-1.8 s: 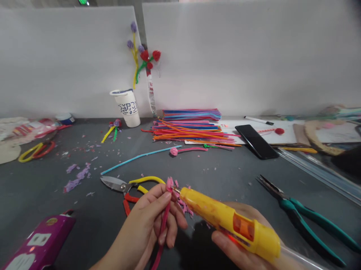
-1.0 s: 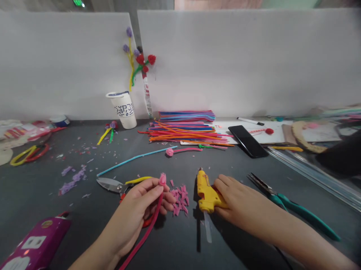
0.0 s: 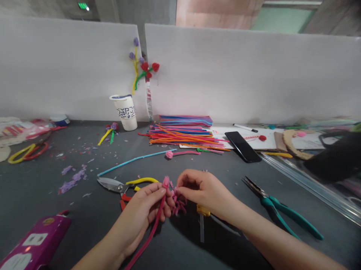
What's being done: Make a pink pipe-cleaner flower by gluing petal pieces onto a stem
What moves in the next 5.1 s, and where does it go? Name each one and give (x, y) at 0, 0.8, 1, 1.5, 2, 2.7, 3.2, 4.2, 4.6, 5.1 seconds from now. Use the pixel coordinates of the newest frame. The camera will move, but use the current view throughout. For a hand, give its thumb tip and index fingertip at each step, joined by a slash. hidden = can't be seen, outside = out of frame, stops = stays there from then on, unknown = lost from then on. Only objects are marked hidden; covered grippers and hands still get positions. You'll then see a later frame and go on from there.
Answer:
pink pipe-cleaner stem with flower head: (162, 202) (169, 212) (169, 214) (169, 214) (170, 214) (170, 216) (175, 219) (175, 209) (175, 205) (175, 202)
left hand: (168, 190)/(171, 197) (173, 200)/(174, 210) (172, 201)/(175, 212) (174, 203)/(175, 215) (176, 202)/(178, 215) (178, 200)/(178, 216) (182, 206)/(180, 224) (176, 201)/(181, 208) (176, 198)/(180, 210) (177, 200)/(178, 210)
right hand: (180, 188)/(179, 193) (182, 191)/(184, 197) (180, 192)/(181, 200) (183, 192)/(185, 195) (182, 199)/(179, 192) (186, 193)/(184, 195) (203, 164)/(198, 159) (188, 200)/(184, 199) (187, 196)/(183, 200) (185, 195)/(184, 199)

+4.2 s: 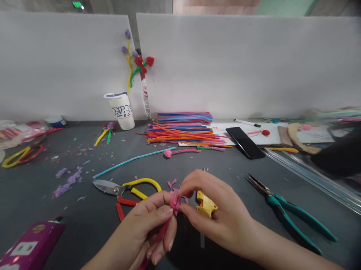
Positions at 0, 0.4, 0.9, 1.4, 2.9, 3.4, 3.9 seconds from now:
pink pipe-cleaner stem with flower head: (171, 214) (171, 209) (172, 206) stops
left hand: (173, 205)/(178, 212) (173, 201)/(178, 214) (174, 203)/(175, 214) (176, 203)/(178, 206) (172, 205)/(178, 204) (177, 207)/(179, 210) (180, 206)/(180, 209)
right hand: (185, 203)/(180, 203) (184, 199)/(180, 204) (182, 198)/(180, 203) (180, 203)/(176, 205) (182, 201)/(180, 207) (182, 203)/(178, 209) (183, 204)/(176, 211)

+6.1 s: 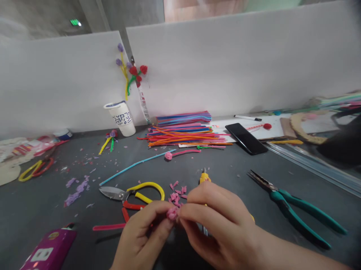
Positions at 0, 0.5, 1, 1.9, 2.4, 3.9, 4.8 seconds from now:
right hand: (186, 215)/(179, 219) (187, 214)/(180, 218) (186, 214)/(178, 217) (184, 213)/(175, 216) (183, 215)/(176, 218) (181, 210)/(177, 215) (181, 207)/(178, 215)

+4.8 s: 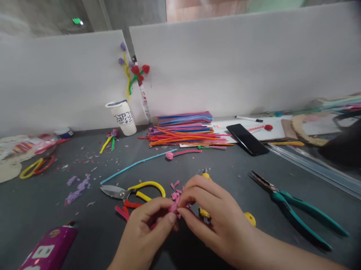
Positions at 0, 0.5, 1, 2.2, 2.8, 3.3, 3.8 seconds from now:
yellow hot glue gun: (205, 213) (205, 213) (205, 213) (205, 213) (205, 213) (210, 201) (211, 192)
pink pipe-cleaner stem with flower head: (174, 208) (175, 207) (176, 206) (174, 207) (174, 206) (162, 194) (161, 190)
left hand: (176, 212)/(181, 216) (177, 211)/(182, 213) (178, 211)/(186, 210) (177, 205)/(181, 218) (179, 207)/(181, 217) (160, 191)/(168, 210) (160, 187)/(168, 204)
right hand: (182, 206)/(180, 215) (185, 204)/(182, 213) (184, 205)/(180, 213) (184, 209)/(175, 203) (185, 209)/(178, 207) (223, 206)/(215, 200) (219, 197)/(212, 198)

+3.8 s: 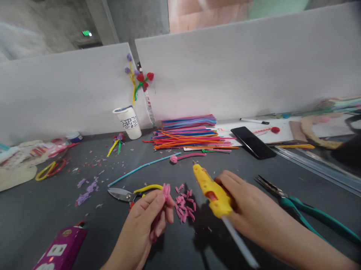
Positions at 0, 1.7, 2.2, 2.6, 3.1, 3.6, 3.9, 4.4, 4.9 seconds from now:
yellow hot glue gun: (215, 197) hidden hidden hidden (214, 199) (206, 204) stops
pink pipe-cleaner stem with flower head: (166, 194) (163, 205) (164, 205) (163, 204) (159, 207) (160, 210) (158, 212) (163, 212) (164, 214)
left hand: (165, 191)/(173, 208) (164, 197)/(170, 212) (165, 197)/(171, 213) (164, 196)/(171, 212) (163, 192)/(169, 210) (164, 194)/(171, 212) (166, 193)/(173, 204) (170, 198)/(173, 206) (171, 197)/(177, 213)

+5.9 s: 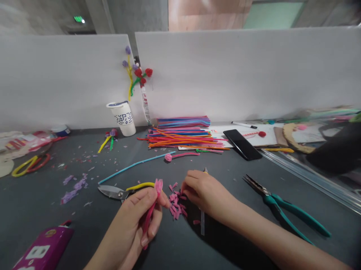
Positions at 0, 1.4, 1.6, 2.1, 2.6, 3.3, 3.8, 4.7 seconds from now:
pink pipe-cleaner stem with flower head: (152, 205) (150, 203) (152, 204) (150, 203) (151, 206) (171, 206) (173, 206) (169, 206)
left hand: (155, 187)/(166, 205) (158, 185)/(161, 201) (161, 187)/(162, 202) (159, 184)/(164, 197) (156, 187)/(164, 207) (169, 202)/(175, 223) (174, 203)/(179, 225) (169, 201)/(171, 225)
right hand: (187, 192)/(184, 197) (182, 187)/(180, 188) (179, 197)/(175, 201) (183, 191)/(182, 197) (175, 204)/(174, 210) (182, 205)/(178, 217) (186, 202)/(177, 196) (179, 205)/(174, 203)

